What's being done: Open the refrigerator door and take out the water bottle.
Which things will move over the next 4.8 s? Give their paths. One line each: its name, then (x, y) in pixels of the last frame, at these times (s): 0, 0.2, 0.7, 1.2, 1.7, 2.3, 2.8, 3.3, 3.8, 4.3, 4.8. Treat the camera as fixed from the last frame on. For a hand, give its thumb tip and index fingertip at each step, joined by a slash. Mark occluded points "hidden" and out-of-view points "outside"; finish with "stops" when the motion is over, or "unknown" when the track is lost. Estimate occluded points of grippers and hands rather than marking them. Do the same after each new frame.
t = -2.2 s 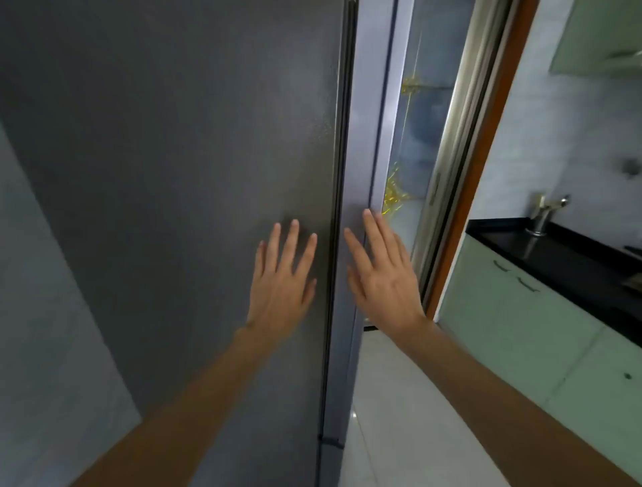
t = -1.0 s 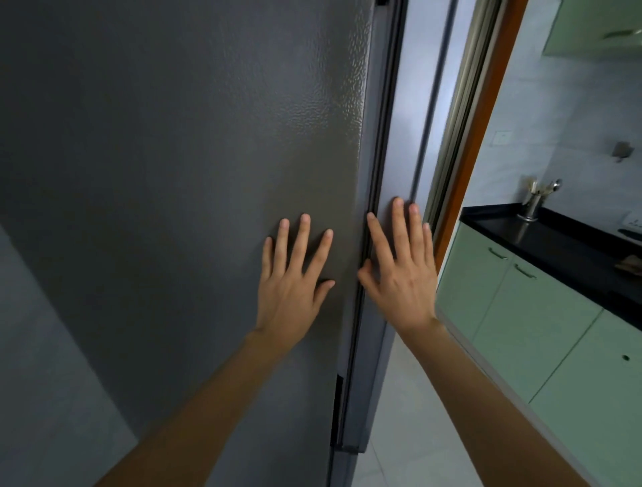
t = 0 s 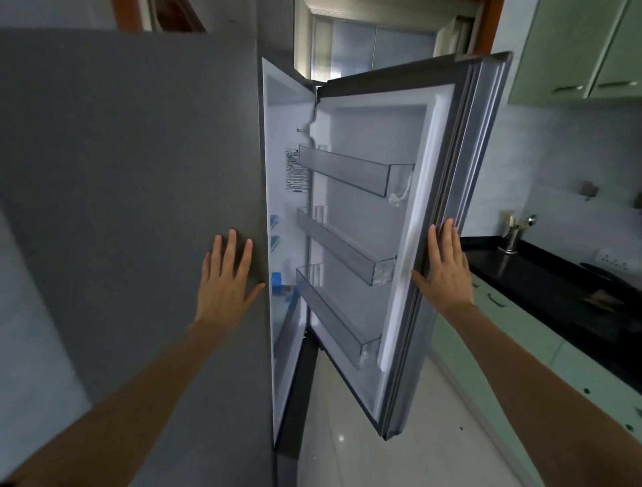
gray refrigerator door: (379, 231) (380, 230) (380, 219) (379, 218) (371, 216) (322, 213) stops
clear plastic water bottle: hidden hidden hidden hidden hidden (198, 197) (198, 197) (198, 197) (198, 197) (199, 196) (224, 203)
white bottle cap: hidden hidden hidden hidden hidden (202, 156) (202, 156) (202, 156) (202, 156) (201, 157) (227, 160)
left hand: (258, 285)/(244, 243) (289, 287)/(282, 252) (422, 296)/(426, 263) (450, 279)/(453, 256) (449, 279)/(443, 257) (379, 300)/(365, 285) (306, 266)/(291, 255) (263, 231)/(246, 218) (224, 208)/(201, 192) (216, 195)/(187, 189) (235, 200)/(215, 186)
right hand: (413, 271)/(436, 229) (423, 270)/(444, 227) (457, 259)/(471, 220) (477, 245)/(490, 213) (488, 251)/(492, 242) (416, 287)/(410, 282) (341, 241)/(334, 233) (280, 215)/(273, 202) (236, 206)/(232, 185) (217, 195)/(208, 182) (241, 198)/(233, 183)

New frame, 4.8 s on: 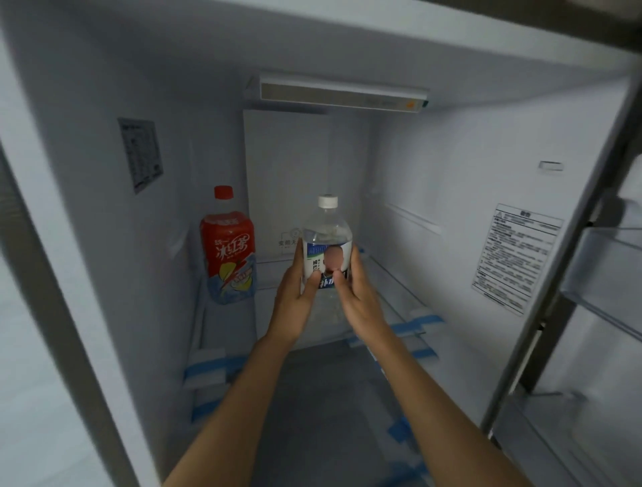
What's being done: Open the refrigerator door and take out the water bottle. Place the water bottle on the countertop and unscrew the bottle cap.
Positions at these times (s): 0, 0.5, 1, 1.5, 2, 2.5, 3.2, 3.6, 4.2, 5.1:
clear plastic water bottle: (327, 263) (315, 411) outside hidden hidden hidden hidden hidden hidden hidden
white bottle cap: (328, 202) (297, 317) outside hidden hidden hidden hidden hidden hidden hidden
left hand: (321, 267)/(304, 236) (303, 453)/(265, 371) outside unknown
right hand: (332, 268)/(342, 239) (332, 432)/(359, 361) outside unknown

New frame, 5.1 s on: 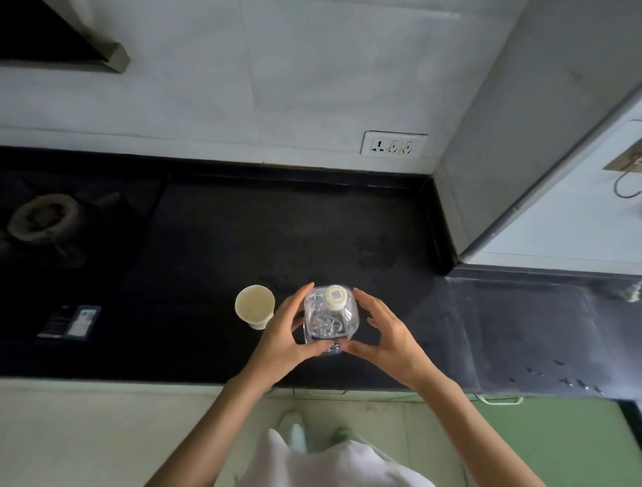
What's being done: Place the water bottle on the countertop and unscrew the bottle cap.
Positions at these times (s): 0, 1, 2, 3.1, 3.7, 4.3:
left hand: (333, 344)/(314, 285) (338, 331)/(322, 284) (336, 332)/(321, 285) (341, 335)/(323, 288) (325, 333)/(329, 281) (339, 334)/(325, 284)
right hand: (337, 343)/(350, 289) (320, 300)/(328, 287) (318, 295)/(338, 282) (321, 290)/(347, 289) (318, 304)/(317, 284) (328, 301)/(338, 293)

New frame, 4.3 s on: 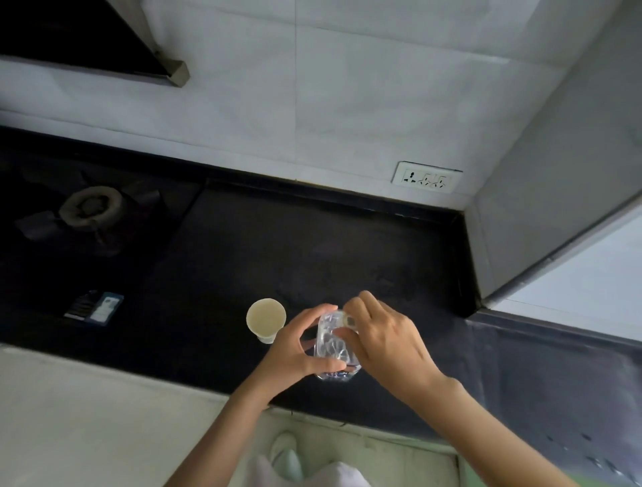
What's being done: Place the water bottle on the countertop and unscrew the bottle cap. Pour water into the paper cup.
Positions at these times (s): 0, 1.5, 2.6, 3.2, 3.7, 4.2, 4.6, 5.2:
white bottle cap: (350, 320) (350, 320) (352, 321) (362, 322) (400, 365) (406, 367) stops
left hand: (345, 364)/(338, 309) (346, 364)/(338, 310) (348, 365)/(339, 311) (349, 368)/(342, 312) (347, 367)/(339, 313) (346, 368)/(340, 312) (350, 372)/(324, 310) (344, 369)/(320, 318)
right hand: (338, 328)/(350, 321) (337, 329)/(341, 308) (333, 336)/(341, 297) (362, 331)/(347, 313) (395, 372)/(401, 360) (403, 380)/(412, 362) (362, 379)/(381, 324) (351, 371)/(370, 317)

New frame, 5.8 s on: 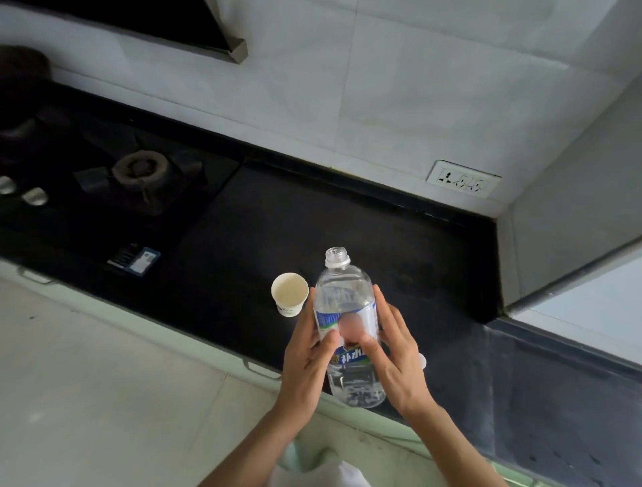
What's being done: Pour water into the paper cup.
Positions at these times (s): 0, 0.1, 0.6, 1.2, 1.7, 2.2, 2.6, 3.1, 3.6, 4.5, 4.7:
clear plastic water bottle: (348, 331) (341, 337) (322, 356) (321, 358) (325, 364) (325, 365) (327, 365) (325, 362) (322, 361) (328, 351) (340, 343)
left hand: (339, 327)/(323, 291) (330, 334)/(317, 296) (315, 344)/(297, 312) (309, 338)/(294, 320) (311, 343)/(298, 326) (310, 346)/(299, 327) (311, 342)/(300, 326) (309, 341)/(298, 322) (306, 340)/(295, 318) (314, 332)/(302, 302) (328, 327)/(314, 289)
right hand: (361, 331)/(373, 285) (353, 333)/(362, 289) (326, 344)/(334, 307) (321, 337)/(328, 305) (324, 340)/(331, 311) (327, 342)/(332, 310) (326, 340)/(334, 309) (324, 338)/(332, 305) (322, 336)/(329, 305) (333, 334)/(343, 296) (346, 334)/(365, 290)

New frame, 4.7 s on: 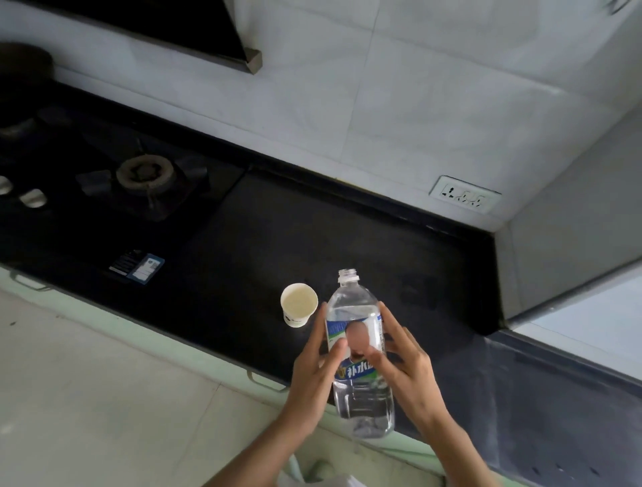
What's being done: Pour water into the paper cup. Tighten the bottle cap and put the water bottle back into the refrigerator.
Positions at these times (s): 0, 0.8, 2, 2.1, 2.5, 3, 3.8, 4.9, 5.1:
clear plastic water bottle: (357, 356) (398, 357) (400, 362) stops
white bottle cap: hidden hidden (421, 372) (423, 373) (447, 354) (424, 339) (416, 334) stops
left hand: (345, 340)/(328, 302) (396, 379)/(394, 319) (404, 383)/(396, 321) stops
right hand: (364, 348)/(380, 303) (398, 385)/(425, 336) (422, 376)/(423, 372) (424, 375)/(423, 371) (444, 368)/(450, 348) (424, 351)/(425, 322) (400, 336)/(428, 326) (414, 351)/(406, 329) (404, 349)/(426, 337)

